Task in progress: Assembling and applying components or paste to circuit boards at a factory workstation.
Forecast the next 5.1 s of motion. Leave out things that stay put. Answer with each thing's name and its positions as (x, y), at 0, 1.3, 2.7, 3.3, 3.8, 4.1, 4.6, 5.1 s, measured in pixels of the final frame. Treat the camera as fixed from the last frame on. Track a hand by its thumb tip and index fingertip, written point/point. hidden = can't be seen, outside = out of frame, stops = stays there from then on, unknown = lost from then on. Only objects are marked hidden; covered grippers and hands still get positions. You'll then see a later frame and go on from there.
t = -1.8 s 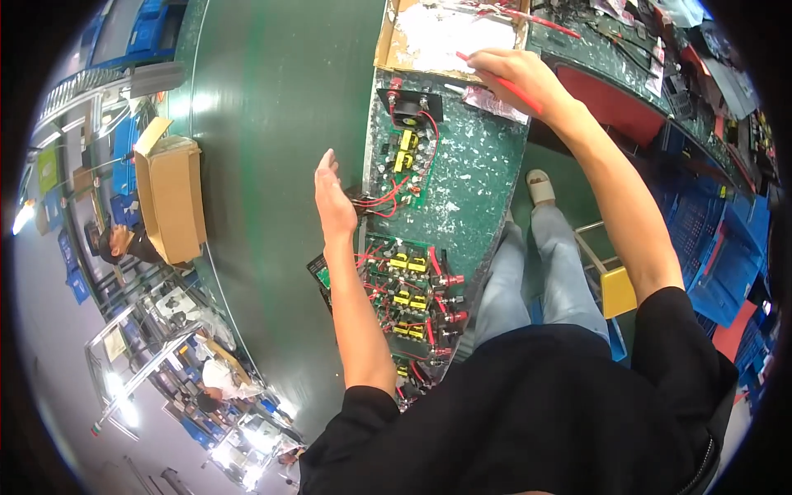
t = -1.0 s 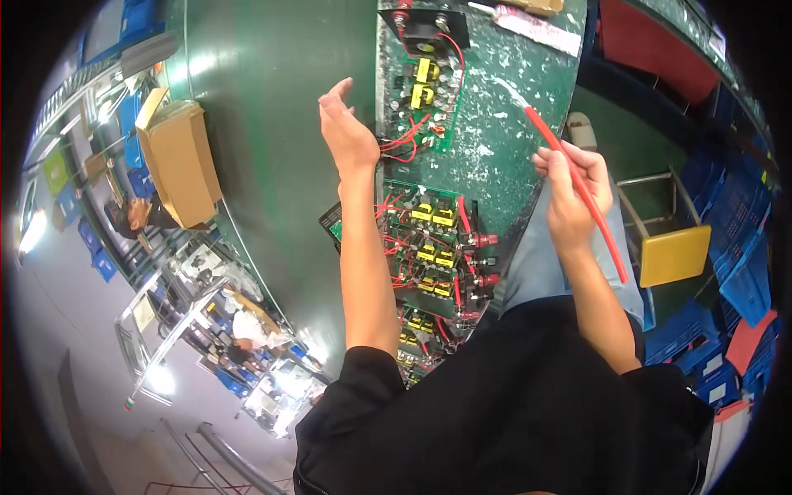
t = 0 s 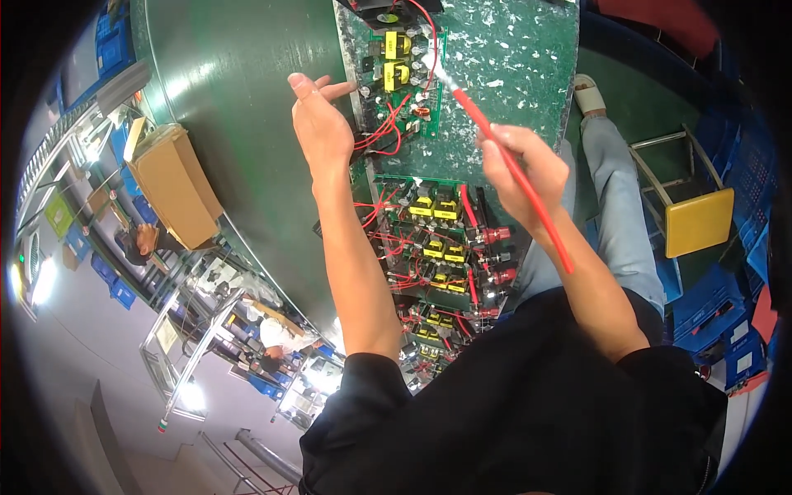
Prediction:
red-handled paste brush: (507, 161) (557, 135) outside outside stops
green circuit board with fan and red wires: (396, 62) (396, 62) (396, 62) (397, 59) (323, 68) (157, 209) (379, 394) (372, 427)
left hand: (292, 80)/(350, 87) (304, 73)/(356, 93) (383, 337)/(388, 322) (573, 337)/(570, 342) (719, 339)/(723, 333) (728, 261)/(730, 255) (693, 285)/(695, 265) (665, 311)/(669, 306)
right hand: (495, 144)/(502, 131) (526, 114)/(527, 104) outside outside outside (57, 133)/(77, 126) (296, 380)/(295, 377) (329, 400)/(333, 399)

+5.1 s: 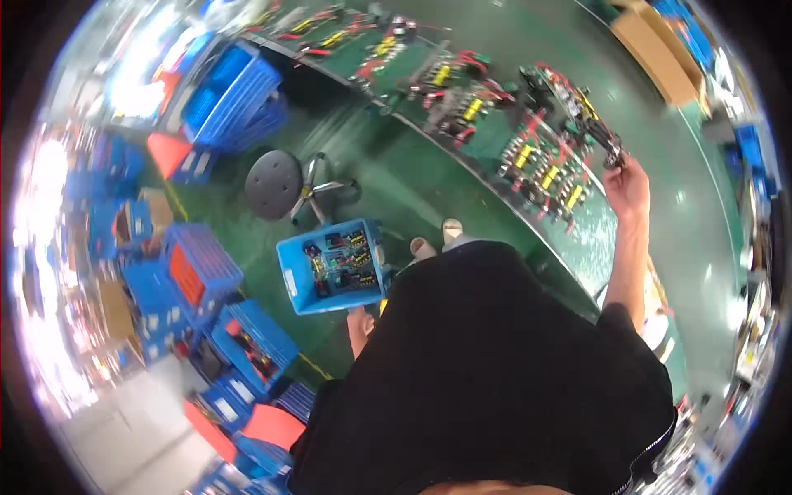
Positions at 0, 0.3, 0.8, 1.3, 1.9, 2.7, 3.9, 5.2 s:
green circuit board with fan and red wires: (582, 111) (645, 187) (644, 293) (645, 282) (654, 244) (526, 137) (507, 144) (517, 151)
green circuit board with fan and red wires: (573, 197) (573, 197) (573, 197) (573, 197) (607, 220) (603, 209) (594, 233) (588, 222)
green circuit board with fan and red wires: (548, 178) (548, 178) (548, 178) (548, 178) (583, 208) (574, 201) stops
green circuit board with fan and red wires: (522, 157) (522, 157) (522, 157) (502, 162) (557, 188) (554, 179) stops
left hand: (363, 303)/(363, 306) (438, 196)/(428, 193) (523, 170)/(513, 161) (494, 132)/(492, 142) (539, 164)/(536, 162) (492, 104)/(501, 97) (483, 173)/(480, 176) (299, 187)/(337, 147)
right hand: (627, 153)/(623, 147) (657, 247)/(657, 242) (630, 360)/(631, 353) (635, 344)/(635, 338) (646, 306)/(645, 299) (508, 174)/(511, 170) (581, 256)/(588, 256) (461, 97)/(408, 102)

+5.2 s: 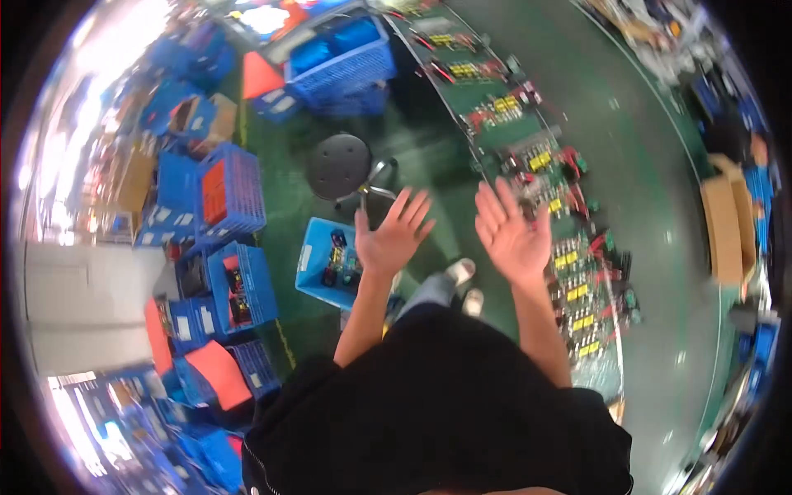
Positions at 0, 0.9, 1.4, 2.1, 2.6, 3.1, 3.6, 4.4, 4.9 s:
left hand: (365, 201)/(417, 183) (365, 364)/(366, 348) (473, 370)/(462, 366) (498, 382)/(489, 379) (569, 425)/(535, 440) (601, 299)/(598, 320) (375, 239)/(367, 234) (302, 303)/(302, 308) (288, 222)/(286, 224)
right hand: (549, 201)/(502, 180) (415, 120)/(406, 131) (321, 149)/(322, 164) (333, 185)/(337, 198) (361, 435)/(386, 431) (403, 420)/(413, 407) (498, 424)/(492, 425) (490, 179)/(490, 180) (425, 52)/(422, 55)

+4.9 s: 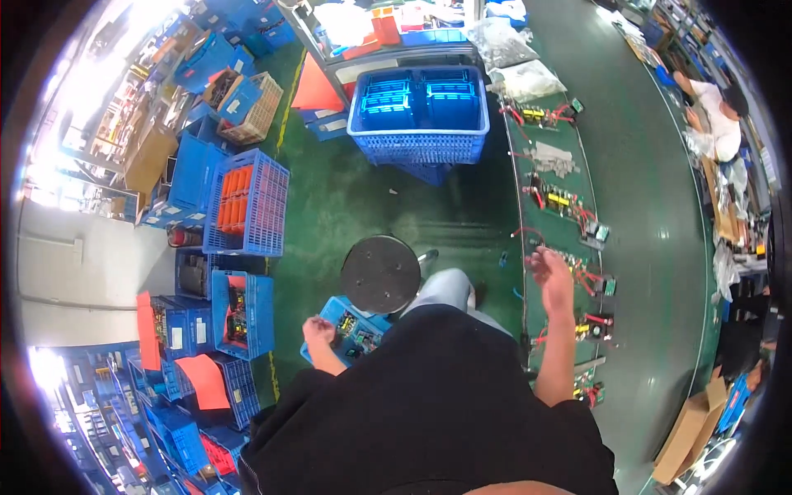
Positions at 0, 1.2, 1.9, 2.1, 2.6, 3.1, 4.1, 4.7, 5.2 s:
blue perforated basket of blue housings: (418, 114) (418, 114) (428, 116) (431, 121) (436, 122) (437, 125) (444, 119) (452, 118) (452, 118)
black cloth rag: hidden hidden hidden hidden (447, 170) (469, 194) (445, 236) (473, 173) (495, 236)
left hand: (317, 320)/(315, 322) (336, 117)/(336, 120) (465, 142)/(468, 134) (465, 131)/(464, 129) (465, 116)/(469, 120) (460, 117)/(464, 120) (467, 157)/(467, 149) (485, 166)/(485, 181) (517, 240)/(509, 252)
right hand: (549, 252)/(542, 248) (456, 149)/(451, 150) (414, 198)/(413, 197) (407, 190)/(406, 188) (439, 173)/(450, 174) (478, 211)/(479, 204) (438, 249)/(438, 250) (493, 179)/(494, 174) (506, 236)/(522, 236)

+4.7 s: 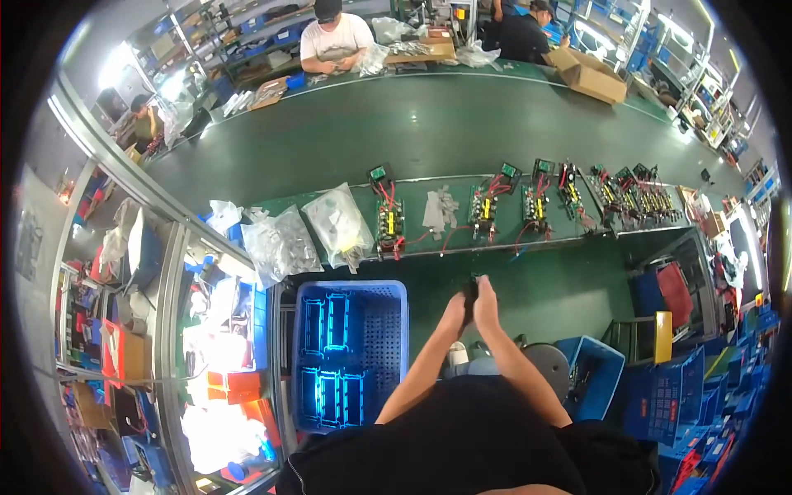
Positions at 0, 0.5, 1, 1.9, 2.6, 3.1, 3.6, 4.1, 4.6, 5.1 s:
black cloth rag: (469, 301) (532, 272) (574, 277) hidden (708, 257) (703, 229) (694, 205) (704, 215) (688, 181) (696, 198)
left hand: (459, 289)/(473, 289) (527, 252)/(537, 259) (592, 274)/(587, 274) (686, 258)/(688, 254) (704, 263)/(700, 265) (703, 227)/(702, 230) (692, 205)/(693, 206) (698, 177)/(704, 188) (695, 186)/(689, 177) (695, 184)/(693, 184)
right hand: (483, 278)/(471, 279) (542, 258)/(534, 246) (592, 268)/(579, 270) (660, 262)/(659, 264) (705, 257)/(701, 251) (703, 234)/(698, 234) (702, 204)/(702, 198) (705, 213)/(703, 213) (698, 188)/(692, 186) (701, 193)/(699, 187)

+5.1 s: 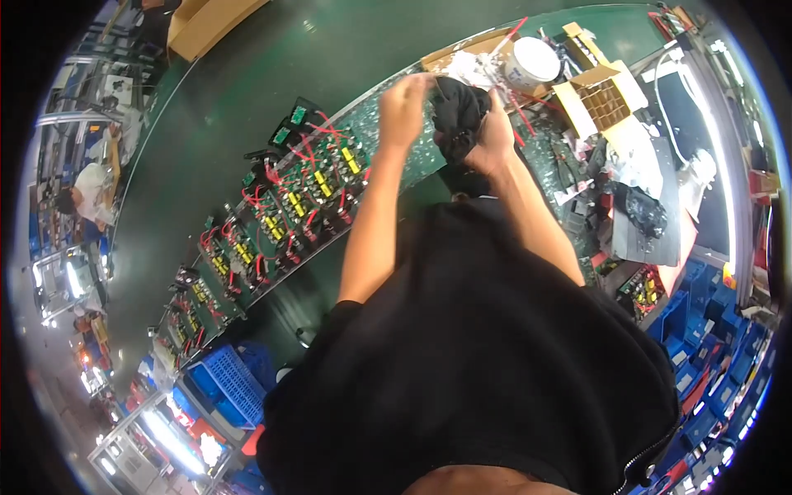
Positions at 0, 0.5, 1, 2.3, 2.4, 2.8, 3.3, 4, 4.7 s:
black cloth rag: (458, 118) (459, 83) (517, 109) (622, 296) (625, 285) (609, 279) (583, 262) (596, 264) (610, 247)
left hand: (437, 84)/(444, 76) (429, 40)/(441, 66) (521, 113)/(509, 110) (363, 154)/(361, 167) (384, 140)/(378, 147) (350, 135)/(353, 162) (290, 161)/(299, 178) (312, 150)/(315, 150) (274, 181)/(278, 193)
right hand: (489, 89)/(455, 89) (553, 102)/(478, 89) (529, 95)/(501, 103) (634, 301)/(626, 305) (635, 294)/(637, 299) (632, 296)/(646, 316) (602, 274)/(609, 280) (593, 270)/(590, 272) (440, 99)/(442, 98)

